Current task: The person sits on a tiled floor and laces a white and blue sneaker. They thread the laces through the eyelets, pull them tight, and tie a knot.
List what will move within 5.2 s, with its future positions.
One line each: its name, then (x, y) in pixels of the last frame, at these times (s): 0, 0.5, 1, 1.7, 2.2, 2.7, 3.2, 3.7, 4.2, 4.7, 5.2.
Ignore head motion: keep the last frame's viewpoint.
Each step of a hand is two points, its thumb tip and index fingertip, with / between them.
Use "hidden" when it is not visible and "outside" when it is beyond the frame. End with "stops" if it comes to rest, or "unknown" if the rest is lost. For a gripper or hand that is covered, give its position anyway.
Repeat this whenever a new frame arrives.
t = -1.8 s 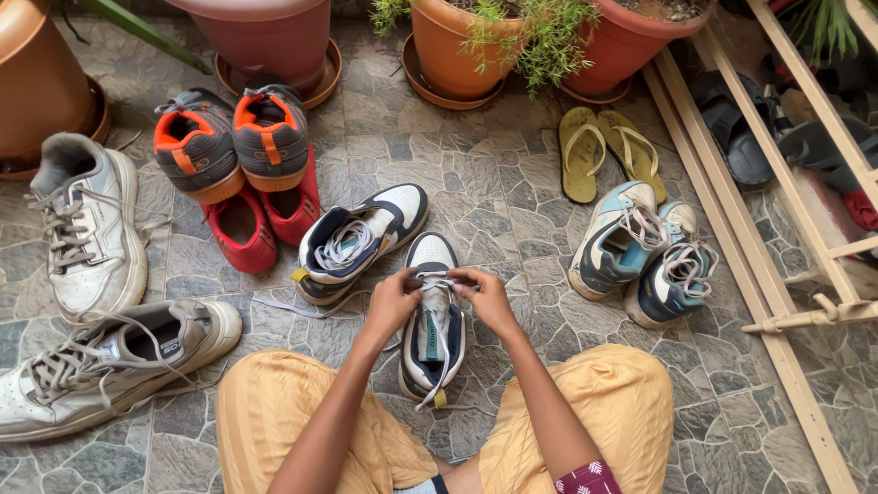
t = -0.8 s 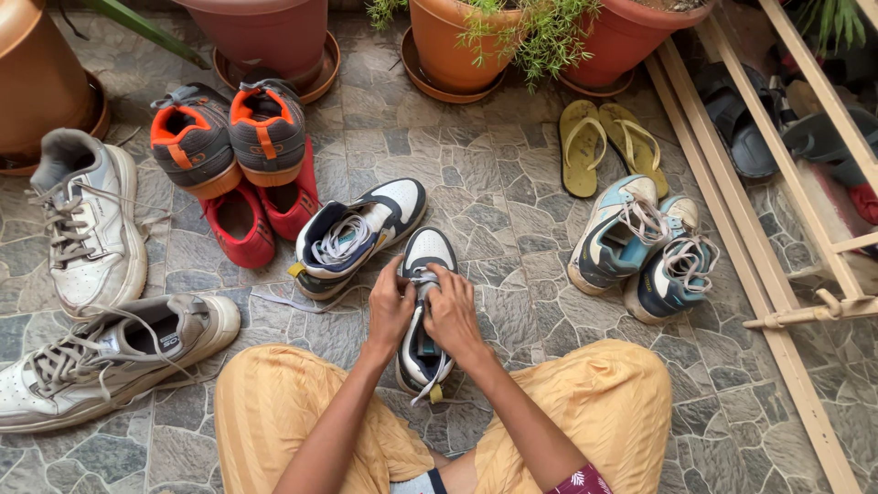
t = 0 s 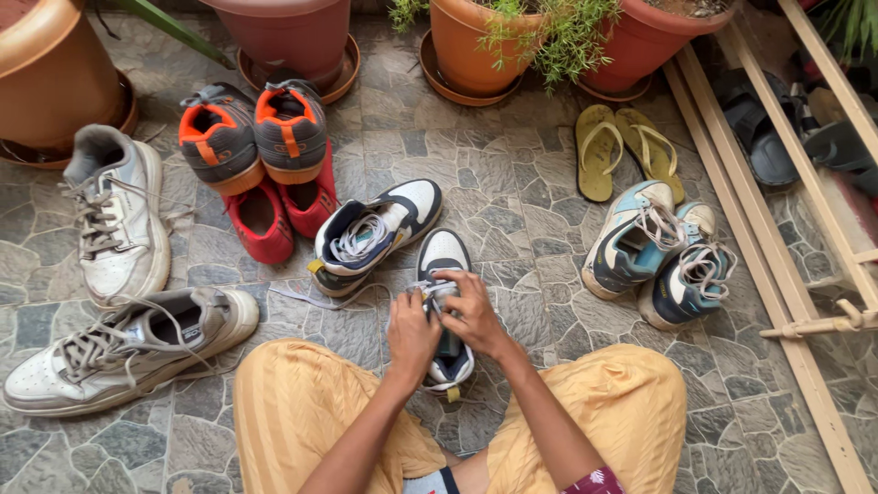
white and navy sneaker: (444, 309) (445, 307) (446, 305) (450, 306) (463, 297) (454, 298) (458, 299) (448, 307) (448, 307) (448, 307) (463, 302)
white shoelace: (434, 290) (444, 282) (446, 281) (490, 318) (531, 391) (431, 326) (456, 346) (450, 295) (434, 282) (456, 282) (523, 271)
left hand: (433, 310)/(419, 289) (433, 311)/(426, 282) (432, 311)/(423, 276) (428, 307)/(423, 271) (472, 364)/(489, 324) (394, 358)/(393, 313) (458, 417)/(486, 389) (412, 306)/(419, 307) (400, 266)/(415, 264) (511, 298)/(506, 265) (454, 307)/(438, 276)
right hand: (443, 316)/(448, 312) (491, 276)/(486, 271) (463, 301)/(461, 295) (577, 355)/(561, 368) outside (460, 310)/(472, 301) (458, 321)/(465, 312) (492, 299)/(493, 287) (489, 295)/(488, 284) (495, 285)/(465, 292) (645, 260)/(641, 238)

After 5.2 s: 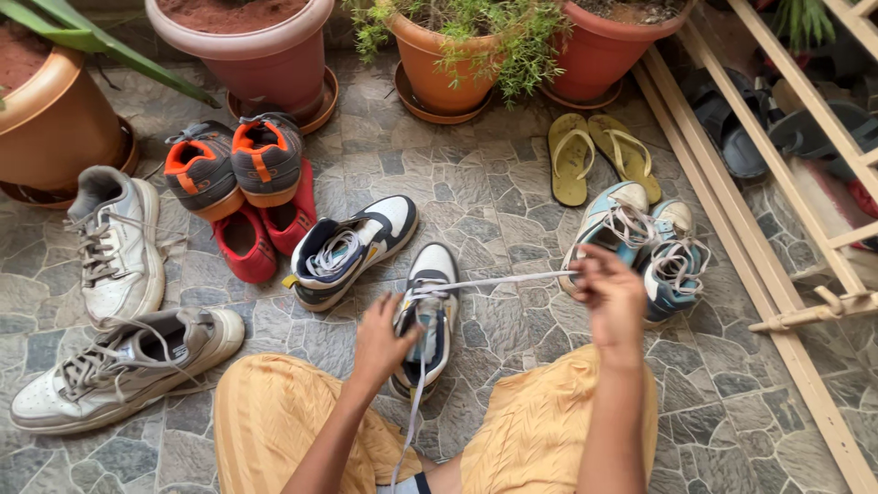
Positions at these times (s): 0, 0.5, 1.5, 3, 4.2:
white and navy sneaker: (427, 318) (411, 306) stops
white shoelace: (473, 284) (465, 333) (408, 284) (470, 293) (422, 286)
left hand: (415, 323)/(399, 293) (387, 311)/(379, 286) (418, 322)/(412, 299) (426, 302)/(417, 292) (428, 323)/(425, 296)
right hand: (589, 268)/(584, 247) (632, 418)/(603, 408) (420, 285)/(422, 288) (595, 310)/(584, 315) (438, 296)/(440, 294)

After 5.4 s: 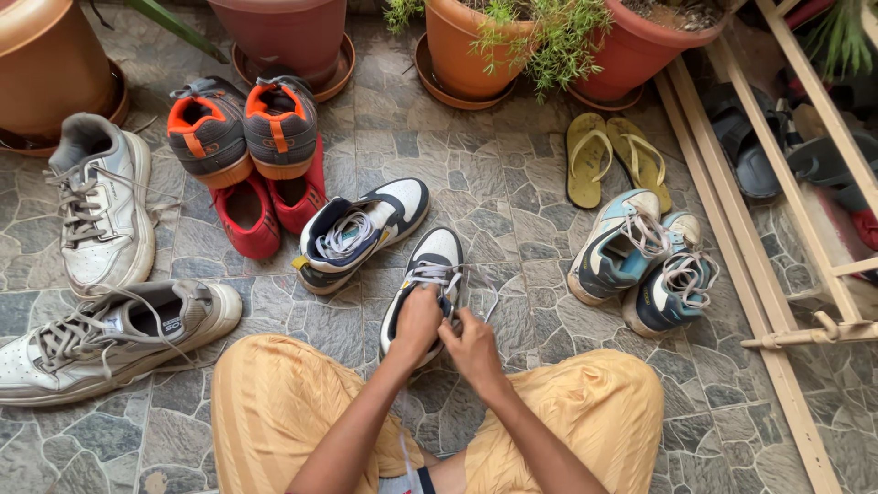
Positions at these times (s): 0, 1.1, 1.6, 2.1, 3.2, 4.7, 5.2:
white shoelace: (432, 277) (431, 375) (423, 278) (421, 277) (421, 291) stops
left hand: (432, 302)/(433, 291) outside (440, 307)/(441, 299) (434, 309)/(425, 309) (413, 285)/(417, 273) (402, 279)/(400, 264) (399, 284)/(403, 257)
right hand: (442, 322)/(454, 320) (448, 308)/(459, 317) (439, 314)/(456, 307) (442, 305)/(457, 305) (435, 288)/(427, 287) (419, 306)/(427, 295) (448, 285)/(440, 297)

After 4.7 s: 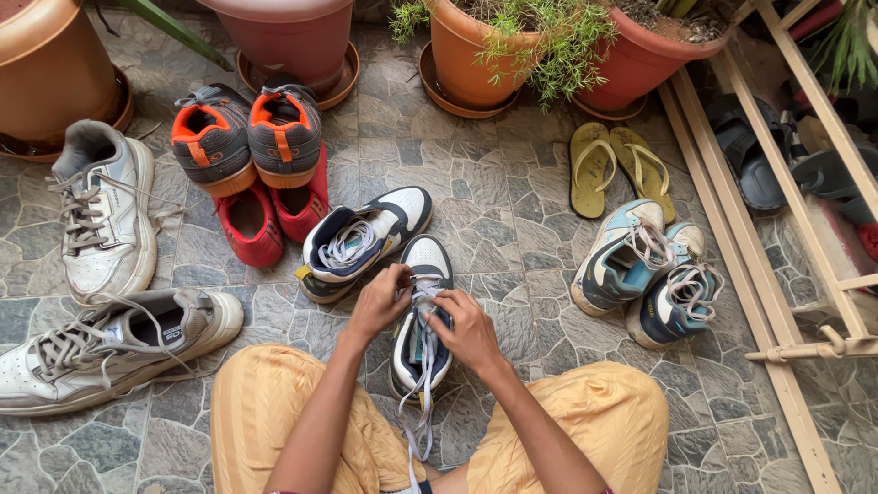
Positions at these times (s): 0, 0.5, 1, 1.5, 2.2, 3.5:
white and navy sneaker: (423, 316) (425, 316) (425, 314) (427, 312) (427, 312) (443, 303)
white shoelace: (427, 299) (428, 300) (427, 300) (425, 297) (425, 369) (477, 338)
left hand: (410, 288)/(408, 273) (407, 293)/(411, 266) (420, 317)/(410, 276) (417, 316)/(403, 275) (418, 312)/(405, 276) (425, 293)/(427, 277)
right hand: (427, 316)/(435, 304) (455, 294)/(447, 306) (433, 354)/(434, 344) (436, 354)/(430, 341) (426, 376)/(426, 374) (516, 332)/(503, 314)

